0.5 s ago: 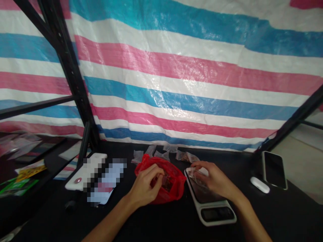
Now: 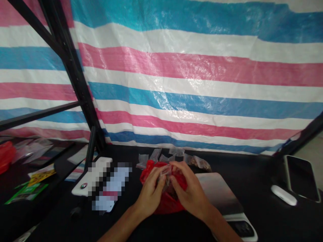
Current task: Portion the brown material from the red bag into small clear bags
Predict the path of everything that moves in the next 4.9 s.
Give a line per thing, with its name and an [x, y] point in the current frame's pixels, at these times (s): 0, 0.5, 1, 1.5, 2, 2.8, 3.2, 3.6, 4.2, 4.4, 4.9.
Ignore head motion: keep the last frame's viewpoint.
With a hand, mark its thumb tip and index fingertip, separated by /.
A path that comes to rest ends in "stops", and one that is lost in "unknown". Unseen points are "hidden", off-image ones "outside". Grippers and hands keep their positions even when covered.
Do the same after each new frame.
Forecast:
red plastic bag of brown material: [166, 190] [166, 190] [166, 190] [166, 190] [166, 190] [166, 190] [166, 190] [166, 190] [166, 190] [164, 187] [167, 181]
small clear zip bag: [167, 177] [168, 181] [169, 185] [168, 184] [170, 185] [189, 160] stops
small clear zip bag: [177, 152] [177, 152] [177, 152] [177, 152] [177, 152] [177, 152] [174, 148] [160, 166] [150, 169] [153, 177] [150, 169]
small clear scoop cup: [169, 184] [169, 184] [169, 184] [169, 184] [169, 184] [169, 184] [169, 184] [169, 181] [170, 175] [170, 177] [170, 179]
left hand: [165, 175]/[169, 167] [166, 177]/[174, 174] [166, 176]/[172, 178] [166, 176]/[170, 179] [169, 179]/[170, 186] [159, 174]/[166, 176] [159, 173]/[165, 178] [162, 170]/[163, 161] [153, 169]/[151, 168] [158, 176]/[152, 171] [154, 176]/[151, 168]
right hand: [171, 175]/[167, 165] [174, 171]/[173, 165] [174, 175]/[172, 167] [173, 175]/[172, 169] [172, 177]/[169, 169] [197, 153]/[193, 150] [180, 148]/[177, 146] [166, 174]/[161, 170] [174, 182]/[166, 174] [178, 183]/[168, 171] [175, 187]/[166, 177]

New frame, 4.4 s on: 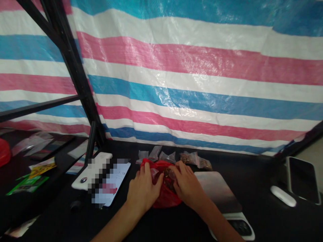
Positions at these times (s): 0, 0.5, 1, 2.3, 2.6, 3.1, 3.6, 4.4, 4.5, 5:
red plastic bag of brown material: [165, 185] [168, 179] [169, 183] [173, 185] stops
small clear zip bag: [153, 173] [151, 166] [151, 166] [159, 170] [157, 171] [158, 174] [159, 175] [160, 176] [161, 179] [153, 170]
small clear scoop cup: [171, 174] [170, 176] [168, 177] [176, 166] [174, 163] [165, 174] [163, 175] [166, 179] [167, 180] [173, 175]
left hand: [158, 172]/[152, 168] [154, 173]/[152, 165] [154, 170]/[154, 164] [163, 171]/[165, 158] [162, 168]/[164, 163] [163, 176]/[164, 168] [164, 178]/[166, 168] [163, 179]/[167, 174] [168, 182]/[169, 174] [161, 165]/[158, 167]
right hand: [178, 180]/[168, 168] [175, 184]/[166, 174] [171, 181]/[164, 175] [176, 170]/[171, 162] [175, 169]/[172, 159] [168, 181]/[161, 168] [169, 179]/[161, 171] [165, 185]/[161, 176] [165, 184]/[162, 174] [178, 176]/[172, 172]

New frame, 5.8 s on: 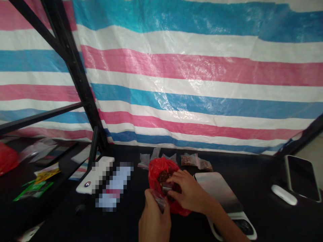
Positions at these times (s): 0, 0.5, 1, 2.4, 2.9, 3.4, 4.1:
red plastic bag of brown material: [166, 182] [167, 183] [168, 187] stops
small clear zip bag: [159, 200] [151, 194] [144, 197] [151, 186] [152, 171] [148, 173] [150, 173]
small clear scoop cup: [168, 187] [166, 183] [172, 182] [171, 173] [173, 178] [173, 177] [171, 178]
left hand: [161, 199]/[159, 199] [159, 192]/[152, 189] [151, 191]/[146, 189] [157, 181]/[154, 181] [156, 174]/[155, 170] [151, 173]/[150, 171] [160, 170]/[157, 171]
right hand: [171, 193]/[166, 185] [171, 188]/[164, 181] [172, 187]/[164, 179] [175, 177]/[167, 172] [178, 179]/[169, 173] [178, 178]/[170, 173] [174, 183]/[169, 177]

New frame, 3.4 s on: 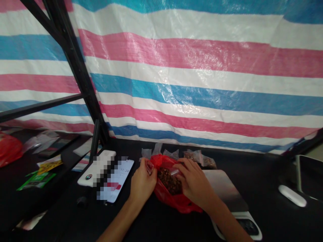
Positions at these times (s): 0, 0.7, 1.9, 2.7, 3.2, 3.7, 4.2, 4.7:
red plastic bag of brown material: [172, 184] [172, 182] [170, 183] [171, 183] [173, 183] [177, 188] stops
small clear zip bag: [149, 167] [152, 167] [147, 170] [151, 177] [152, 173] [152, 170] [161, 178] [159, 174]
small clear scoop cup: [175, 172] [173, 174] [171, 179] [171, 180] [173, 177] [172, 171] [167, 175] [172, 169]
left hand: [153, 167]/[152, 166] [162, 165]/[158, 166] [158, 162]/[155, 164] [157, 162]/[157, 166] [160, 162]/[157, 167] [162, 167]/[156, 168] [168, 177]/[166, 175] [165, 171]/[163, 171]
right hand: [181, 174]/[172, 168] [176, 179]/[171, 172] [175, 185]/[166, 178] [175, 184]/[166, 176] [175, 182]/[167, 174] [176, 177]/[173, 175] [175, 178]/[164, 172] [177, 173]/[169, 163]

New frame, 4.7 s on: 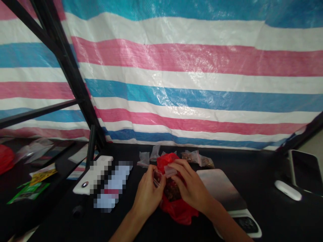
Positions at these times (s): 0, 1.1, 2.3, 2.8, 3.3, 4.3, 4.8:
small clear zip bag: [157, 177] [143, 171] [150, 212] [155, 198] [158, 190] [163, 178] [157, 173]
small clear scoop cup: [170, 171] [179, 164] [181, 177] [172, 181] [174, 181] [167, 174] [177, 171]
left hand: [163, 174]/[161, 174] [152, 166]/[148, 171] [158, 195]/[151, 204] [164, 186]/[158, 191] unknown
right hand: [175, 175]/[167, 166] [182, 167]/[178, 159] [184, 180]/[177, 174] [176, 185]/[172, 180] [172, 181]/[172, 183] [176, 175]/[165, 167] [182, 172]/[173, 166]

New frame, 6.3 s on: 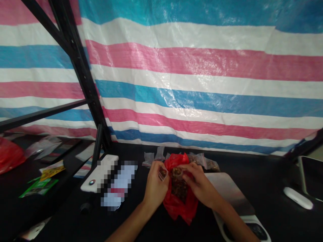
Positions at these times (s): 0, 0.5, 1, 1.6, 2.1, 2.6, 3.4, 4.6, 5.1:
small clear zip bag: [163, 174] [168, 178] [164, 176] [167, 176] [173, 174] [168, 179] [174, 175] [177, 172] [212, 176]
left hand: [166, 172]/[167, 173] [173, 178]/[174, 176] [169, 172]/[169, 175] [170, 177]/[170, 169] [173, 178]/[174, 171] [167, 180]/[170, 180] [177, 179]/[178, 170] [171, 169]/[174, 171] [161, 166]/[167, 163]
right hand: [184, 175]/[176, 169] [179, 178]/[172, 170] [184, 174]/[180, 168] [173, 190]/[171, 184] [189, 175]/[186, 176] [202, 168]/[198, 168] [187, 173]/[183, 177] [174, 178]/[177, 161] [212, 179]/[207, 171]

